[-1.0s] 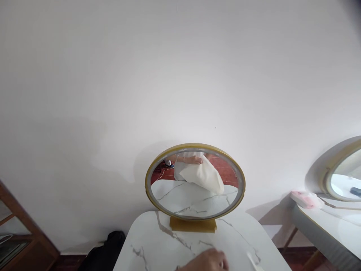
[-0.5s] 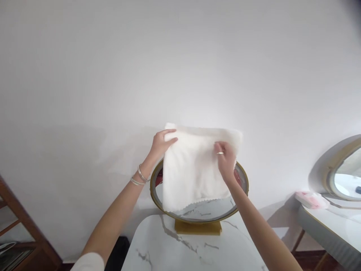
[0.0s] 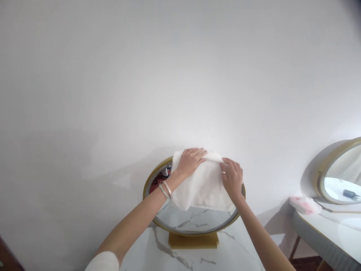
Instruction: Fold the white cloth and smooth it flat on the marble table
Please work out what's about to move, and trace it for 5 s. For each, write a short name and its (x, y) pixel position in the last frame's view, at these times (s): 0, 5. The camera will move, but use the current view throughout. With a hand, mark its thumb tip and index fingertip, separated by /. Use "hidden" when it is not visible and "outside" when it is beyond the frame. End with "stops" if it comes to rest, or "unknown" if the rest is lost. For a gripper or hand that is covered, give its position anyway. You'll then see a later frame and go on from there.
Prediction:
left hand: (206, 160)/(208, 153) (201, 174)/(199, 166)
right hand: (223, 166)/(220, 160) (216, 184)/(215, 177)

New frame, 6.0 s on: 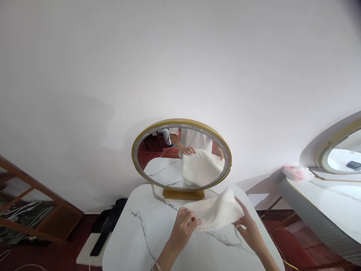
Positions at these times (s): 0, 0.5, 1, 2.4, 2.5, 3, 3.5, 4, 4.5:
white cloth: (214, 212) (213, 257) (237, 265) (227, 223) (228, 221) (227, 226) (224, 212) (230, 220) (225, 208)
left hand: (192, 218)/(199, 223) (170, 257)/(171, 258) (192, 237)/(194, 246) (214, 192)/(208, 188) (213, 188)/(208, 188) (213, 206)/(210, 193) (216, 188)/(216, 183) (219, 234)/(218, 217) (217, 216)/(216, 203)

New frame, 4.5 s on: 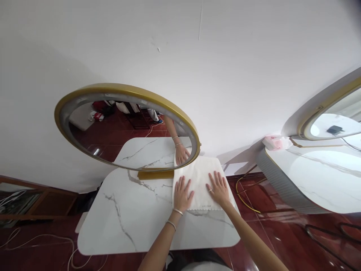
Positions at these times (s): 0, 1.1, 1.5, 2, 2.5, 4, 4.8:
white cloth: (200, 184) (198, 195) (195, 207) (177, 215) (163, 218) (142, 216) (128, 203)
left hand: (192, 192)/(191, 180) (187, 208)/(187, 196) (180, 203)/(179, 193) (166, 205)/(164, 193) (159, 195)/(159, 184) (137, 219)/(137, 205) (128, 183)/(129, 175)
right hand: (209, 185)/(210, 175) (206, 202)/(208, 189) (204, 196)/(206, 187) (189, 198)/(190, 186) (173, 193)/(175, 182) (153, 194)/(151, 184) (136, 183)/(138, 173)

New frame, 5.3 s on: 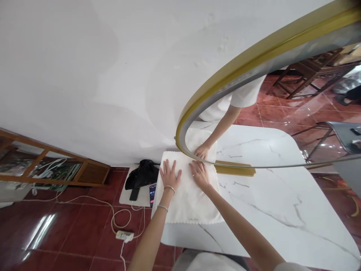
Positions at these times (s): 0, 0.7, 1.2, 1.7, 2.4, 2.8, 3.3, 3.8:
white cloth: (186, 190) (183, 184) (181, 192) (210, 218) (247, 207) outside (338, 114) (329, 133)
left hand: (179, 171)/(175, 162) (177, 167)/(174, 160) (165, 189)/(160, 180) (195, 213)/(191, 200) (224, 187)/(228, 187) outside outside outside
right hand: (194, 171)/(189, 165) (186, 171)/(186, 161) (172, 201)/(172, 186) (207, 227)/(205, 213) (242, 217)/(239, 207) unknown

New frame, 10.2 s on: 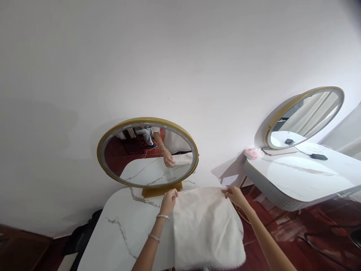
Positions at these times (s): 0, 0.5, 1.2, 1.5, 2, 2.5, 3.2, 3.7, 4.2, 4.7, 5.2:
white cloth: (207, 227) (205, 213) (201, 203) (201, 201) (206, 196) (203, 203) (206, 216) (206, 214) (198, 207) (160, 229) (127, 246)
left hand: (173, 199)/(179, 199) (184, 198)/(187, 191) unknown
right hand: (225, 193)/(226, 198) (210, 189)/(210, 181) (199, 177)/(200, 173) (203, 200)/(202, 189) (206, 178)/(207, 174) (212, 215)/(214, 201) (214, 224)/(214, 207) (211, 208)/(213, 195) (204, 206)/(206, 193) (165, 216)/(172, 202) (137, 223)/(137, 209)

